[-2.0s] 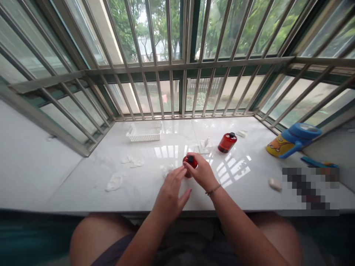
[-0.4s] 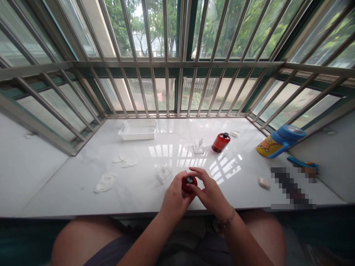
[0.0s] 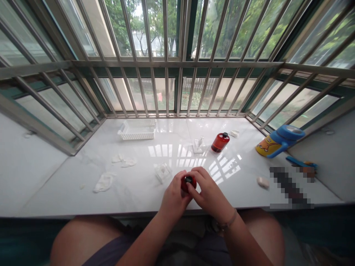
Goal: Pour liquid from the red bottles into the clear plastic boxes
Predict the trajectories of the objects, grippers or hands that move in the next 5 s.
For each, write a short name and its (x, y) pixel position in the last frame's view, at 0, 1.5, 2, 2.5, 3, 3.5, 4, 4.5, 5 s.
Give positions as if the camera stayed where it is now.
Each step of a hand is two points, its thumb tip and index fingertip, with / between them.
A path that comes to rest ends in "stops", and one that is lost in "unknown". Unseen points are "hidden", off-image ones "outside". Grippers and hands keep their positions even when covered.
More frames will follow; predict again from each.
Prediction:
red bottle: (188, 185) (186, 185) (186, 185) (192, 179) (199, 174) stops
black bottle cap: (189, 180) hidden (139, 183) (135, 184) stops
clear plastic box: (163, 174) (163, 174) (163, 174) (163, 174) (166, 178) (169, 179) (169, 182) (171, 182) (167, 181)
white pump nozzle with tube: (162, 171) (162, 171) (162, 171) (162, 171) (166, 174) (169, 176) (169, 178) (170, 177) (172, 175)
left hand: (190, 190)/(187, 174) (181, 214)/(186, 203) (140, 183)/(138, 179) (169, 177)/(163, 163) (170, 176)/(170, 172) (177, 189)/(174, 170) (176, 189)/(170, 175) (175, 188)/(164, 179) (177, 188)/(168, 174)
right hand: (192, 185)/(185, 177) (182, 206)/(181, 208) (187, 193)/(193, 179) (186, 183)/(196, 167) (193, 176)/(204, 163) (193, 176)/(205, 163) (192, 194)/(195, 182) (170, 182)/(172, 175) (174, 177)/(175, 171)

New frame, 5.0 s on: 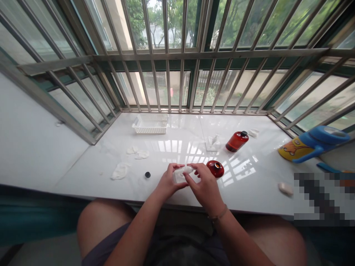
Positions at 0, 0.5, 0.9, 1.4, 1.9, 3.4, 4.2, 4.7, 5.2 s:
red bottle: (215, 170) (215, 170) (215, 170) (215, 170) (215, 170) (212, 180) (209, 182) (204, 183) (201, 179)
clear plastic box: (180, 176) (181, 176) (179, 179) (179, 179) (179, 179) (183, 178) (185, 187) (183, 187) (182, 185)
white pump nozzle with tube: (187, 170) (190, 173) (187, 178) (154, 174) (114, 174) (117, 175) stops
left hand: (189, 184)/(179, 169) (190, 189)/(180, 162) (178, 177)/(181, 178) (154, 172)/(154, 171) (114, 174)/(114, 171) (185, 186)/(178, 170) (189, 199)/(181, 175) (186, 199)/(179, 175) (184, 195)/(177, 174)
right hand: (187, 173)/(188, 167) (190, 176)/(190, 168) (189, 182)/(187, 177) (178, 189)/(177, 181) (207, 192)/(215, 184) (205, 186)/(215, 171) (209, 188)/(212, 170) (203, 190)/(205, 171) (204, 191)/(201, 170)

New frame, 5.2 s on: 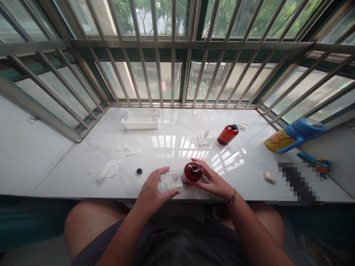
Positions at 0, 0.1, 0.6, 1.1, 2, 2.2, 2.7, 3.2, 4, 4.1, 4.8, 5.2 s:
left hand: (176, 190)/(169, 170) (176, 190)/(168, 169) (173, 188)/(165, 168) (178, 192)/(170, 171) (181, 196)/(173, 173) stops
right hand: (196, 185)/(193, 164) (195, 185)/(194, 162) (186, 181)/(194, 165) (196, 178)/(192, 164) (203, 175)/(190, 164) (203, 175)/(190, 164) (203, 173)/(190, 164) stops

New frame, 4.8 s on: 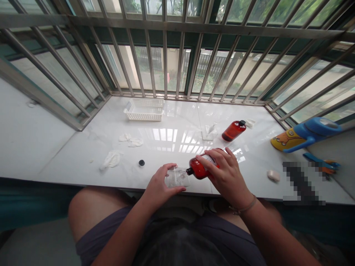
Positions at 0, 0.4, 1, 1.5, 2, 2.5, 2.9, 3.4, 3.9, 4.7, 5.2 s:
red bottle: (204, 166) (204, 165) (205, 165) (205, 164) (205, 164) (205, 163) (205, 164) (205, 163) (206, 162) (208, 160) (208, 159)
right hand: (208, 166)/(198, 158) (209, 165)/(198, 157) (210, 164)/(198, 156) (210, 164)/(198, 156) (209, 164)/(197, 156) (210, 164)/(198, 156) (209, 164)/(198, 157) (209, 164)/(198, 157) (210, 163)/(198, 156) (212, 161)/(198, 154) (213, 160)/(197, 154)

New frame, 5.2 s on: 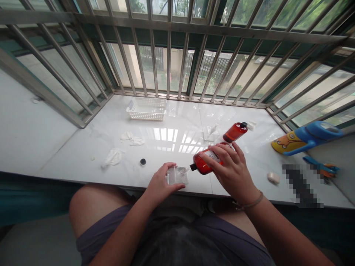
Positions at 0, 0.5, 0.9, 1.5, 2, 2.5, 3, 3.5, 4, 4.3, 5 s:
red bottle: (210, 160) (210, 160) (209, 160) (207, 160) (205, 160) (203, 160) (202, 160) (201, 159) (201, 160) (202, 161) (204, 166)
clear plastic box: (177, 175) (177, 175) (178, 176) (178, 176) (178, 176) (178, 176) (178, 176) (178, 177) (178, 176) (178, 176) (174, 169)
left hand: (183, 185)/(176, 165) (184, 185)/(176, 166) (183, 185)/(176, 166) (183, 186)/(176, 166) (184, 187)/(177, 166) (185, 187)/(178, 166) (186, 187)/(178, 166) (185, 187)/(178, 166) (186, 187)/(178, 166) (186, 187)/(177, 166) (176, 176)/(170, 159)
right hand: (215, 160)/(200, 154) (214, 160)/(199, 154) (214, 161)/(198, 154) (211, 161)/(195, 156) (209, 161)/(194, 158) (208, 161)/(191, 159) (205, 162)/(189, 161) (203, 162)/(189, 161) (200, 164)/(186, 164) (205, 164)/(189, 160) (195, 173)/(206, 158)

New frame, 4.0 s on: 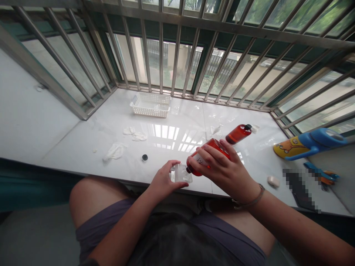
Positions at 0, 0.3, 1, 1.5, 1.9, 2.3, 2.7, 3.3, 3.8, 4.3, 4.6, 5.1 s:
black bottle cap: (145, 157) (145, 157) (145, 157) (144, 158) (144, 158) (165, 157) (207, 176) (212, 158) (209, 156) stops
clear plastic box: (181, 174) (181, 173) (177, 166) stops
left hand: (187, 185)/(180, 164) (187, 185)/(179, 164) (177, 174)/(172, 156) (163, 166)/(154, 150) (146, 159)/(145, 153) (167, 159)/(163, 152) (209, 180)/(202, 168) (207, 172)/(206, 149) (207, 169)/(207, 149) stops
right hand: (204, 163)/(190, 162) (209, 164)/(193, 158) (197, 171)/(208, 157) (198, 173)/(213, 155) (211, 184)/(226, 169) (211, 190)/(215, 179) (208, 183)/(210, 180) (211, 160)/(211, 156) (214, 167)/(219, 160) (217, 167)/(223, 159) (215, 167)/(222, 159) (211, 169)/(222, 157)

